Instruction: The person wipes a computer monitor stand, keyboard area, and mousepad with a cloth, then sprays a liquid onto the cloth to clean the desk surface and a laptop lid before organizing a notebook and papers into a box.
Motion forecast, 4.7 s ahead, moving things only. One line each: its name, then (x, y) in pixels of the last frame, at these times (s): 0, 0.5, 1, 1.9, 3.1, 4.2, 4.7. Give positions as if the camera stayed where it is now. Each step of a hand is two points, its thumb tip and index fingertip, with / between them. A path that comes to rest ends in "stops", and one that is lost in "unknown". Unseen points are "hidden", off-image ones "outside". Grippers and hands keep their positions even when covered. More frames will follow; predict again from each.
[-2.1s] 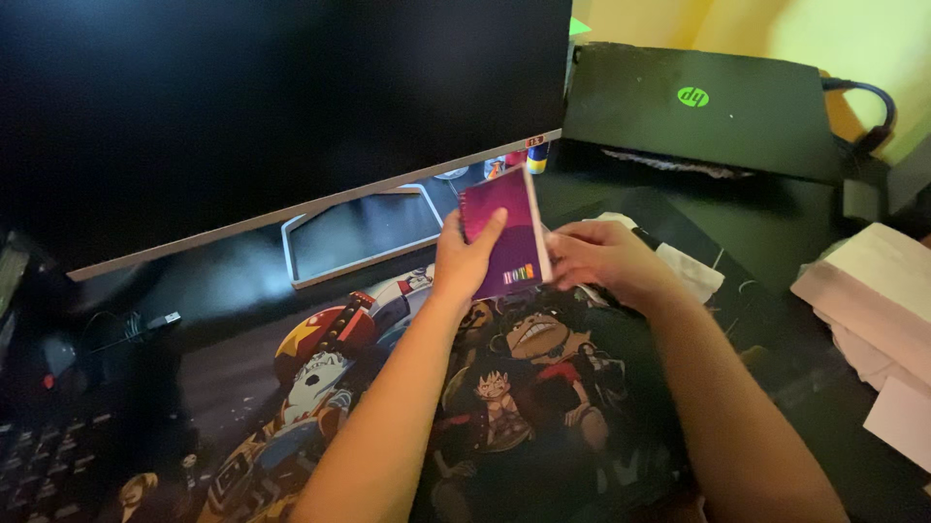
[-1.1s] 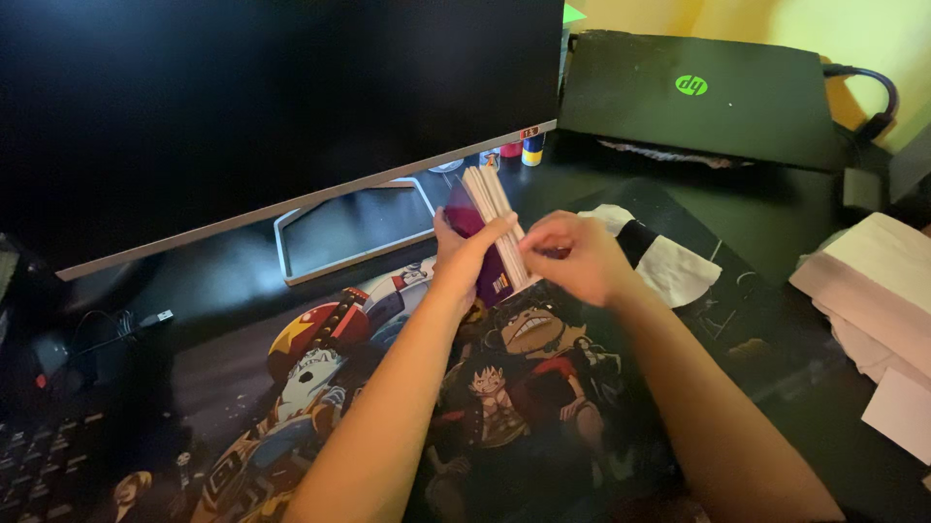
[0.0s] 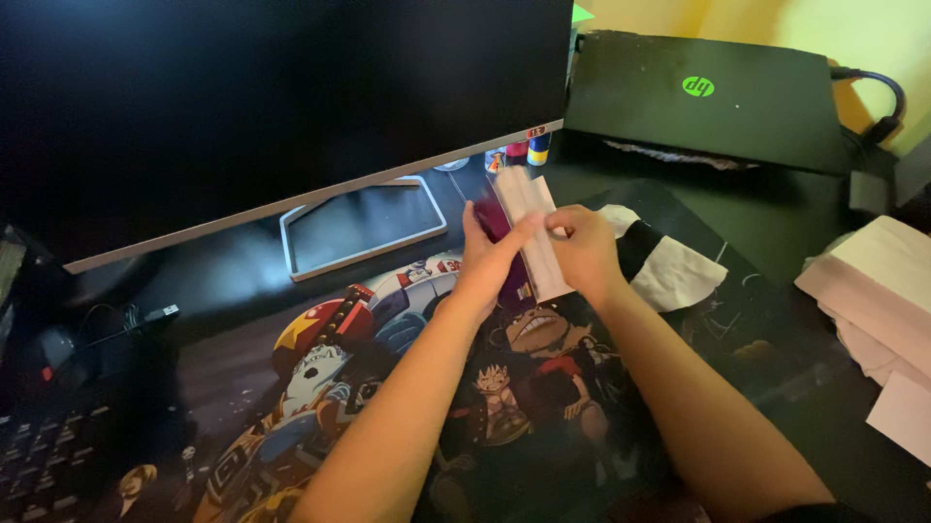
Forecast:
purple spiral notebook: (521, 237) (529, 232) (511, 235) (519, 235) (351, 314) (326, 284) (421, 246)
white cloth with black stripe: (659, 257) (659, 257) (626, 246) (527, 212) (404, 200) (531, 197) (433, 251)
left hand: (521, 216)/(476, 201) (503, 214)/(507, 201) (499, 227)/(495, 217) (507, 198)/(515, 179) (318, 272)/(340, 286) (276, 260)/(285, 248) (373, 228)/(374, 201)
right hand: (540, 233)/(546, 228) (545, 221)/(544, 214) (632, 254)/(640, 231) (538, 219)/(534, 197) (381, 207)/(394, 199) (539, 201)/(553, 186) (432, 221)/(453, 208)

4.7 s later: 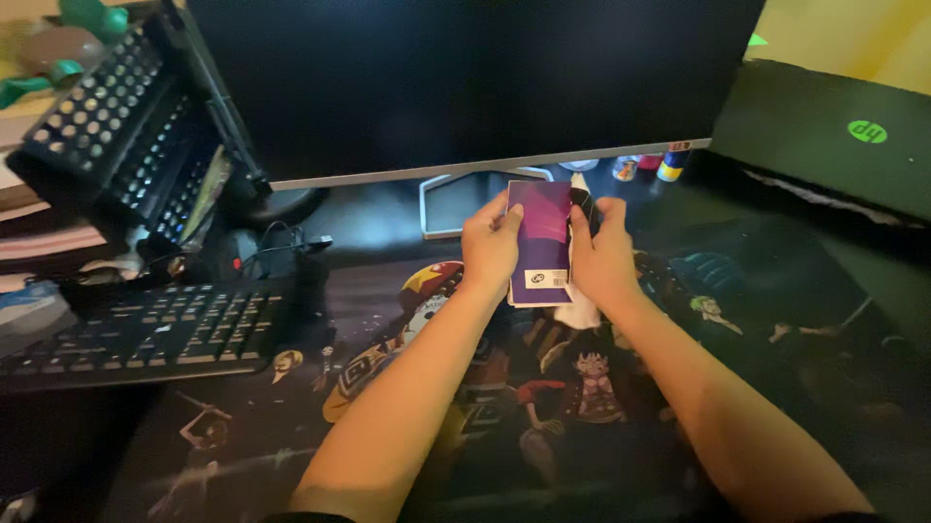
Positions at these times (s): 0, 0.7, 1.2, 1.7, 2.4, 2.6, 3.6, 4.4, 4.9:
purple spiral notebook: (540, 243) (385, 238) (393, 248) (325, 256) (325, 256) hidden hidden hidden hidden
white cloth with black stripe: (580, 232) (672, 245) (671, 245) (793, 219) outside outside (798, 100) (787, 131) outside
left hand: (521, 209)/(526, 187) (423, 213)/(418, 214) (425, 292)/(433, 225) (436, 271)/(416, 248) (753, 272)/(735, 259) (754, 274)/(735, 261) (735, 291)/(730, 268) (754, 275)/(741, 260) (756, 284)/(745, 269)
right hand: (573, 214)/(593, 207) (694, 210)/(688, 214) (689, 206)/(681, 210) (858, 208)/(838, 193) outside outside (760, 109)/(762, 98) (742, 146)/(751, 125) outside

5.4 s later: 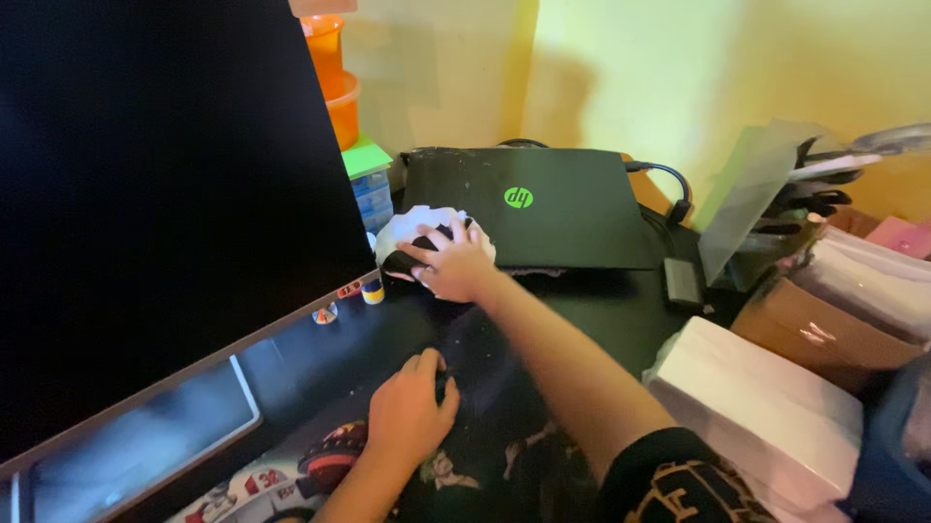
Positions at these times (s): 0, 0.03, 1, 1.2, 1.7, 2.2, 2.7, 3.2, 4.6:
white cloth with black stripe: (431, 243) (427, 241) (451, 214) (550, 222) (497, 292) (530, 366) stops
white rectangular box: (759, 407) (759, 407) (759, 407) (759, 407) (759, 407) (759, 407) (730, 419) (730, 411) outside
small photo card with white back: outside outside outside outside outside outside outside outside (26, 495)
left hand: (453, 383)/(438, 368) (451, 382)/(437, 367) (444, 379)/(430, 365) (446, 388)/(431, 375) (443, 380)/(430, 371) (574, 442)/(553, 423) outside outside (52, 502)/(44, 466)
right hand: (425, 272)/(413, 242) (431, 271)/(418, 243) (445, 241)/(443, 217) (524, 247)/(536, 222) (504, 309)/(507, 291) (587, 359)/(587, 300) (725, 472)/(728, 338) (713, 459)/(713, 341) outside

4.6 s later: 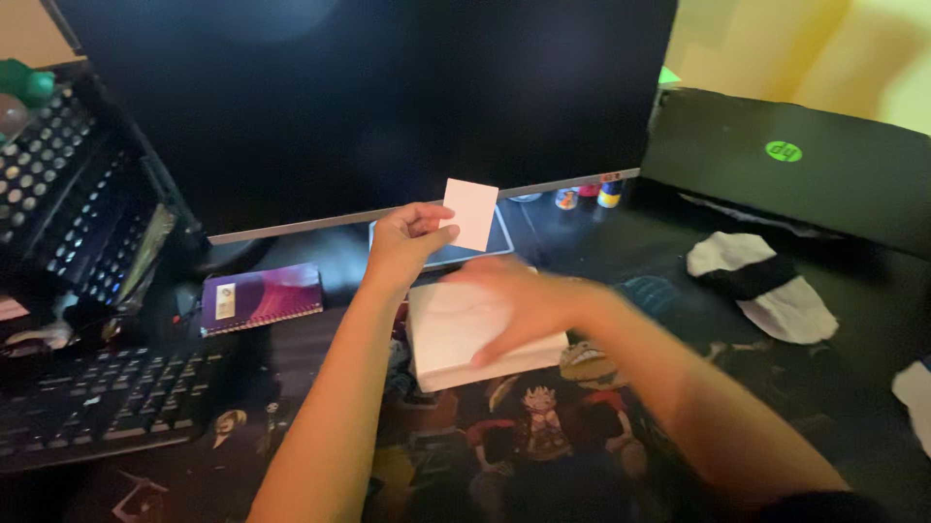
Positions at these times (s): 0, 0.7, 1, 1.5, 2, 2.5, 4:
purple spiral notebook: (262, 299) (262, 299) (262, 299) (262, 299) (262, 299) (262, 299) (269, 262)
white cloth with black stripe: (761, 283) (761, 283) (761, 283) (735, 273) (717, 258) (734, 324) (648, 321)
small photo card with white back: (468, 214) (516, 244) (566, 230) (647, 251) (703, 254) (670, 244) (348, 277)
left hand: (455, 232)/(451, 214) (494, 245)/(491, 229) (550, 231)/(544, 238) (625, 246)/(628, 237) (725, 261)/(703, 250) (655, 235)/(651, 229) (231, 254)/(240, 246)
right hand: (486, 348)/(454, 277) (545, 238)/(537, 229) (602, 228)/(583, 235) (716, 274)/(726, 257) (758, 244)/(729, 239) (761, 268)/(779, 263) (347, 246)/(356, 260)

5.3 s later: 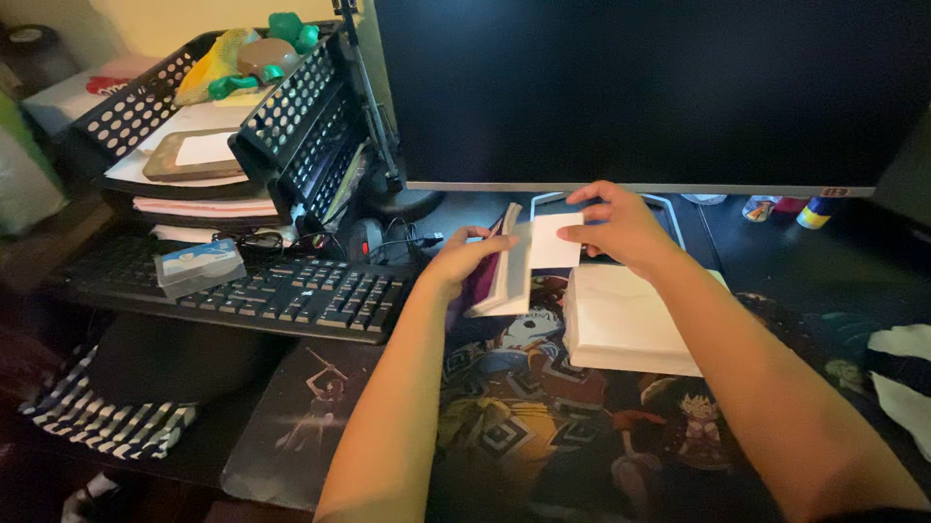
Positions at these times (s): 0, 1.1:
small photo card with white back: (554, 240) (515, 265)
left hand: (511, 242)/(492, 233) (495, 230)/(494, 242)
right hand: (563, 235)/(569, 207) (507, 250)/(512, 234)

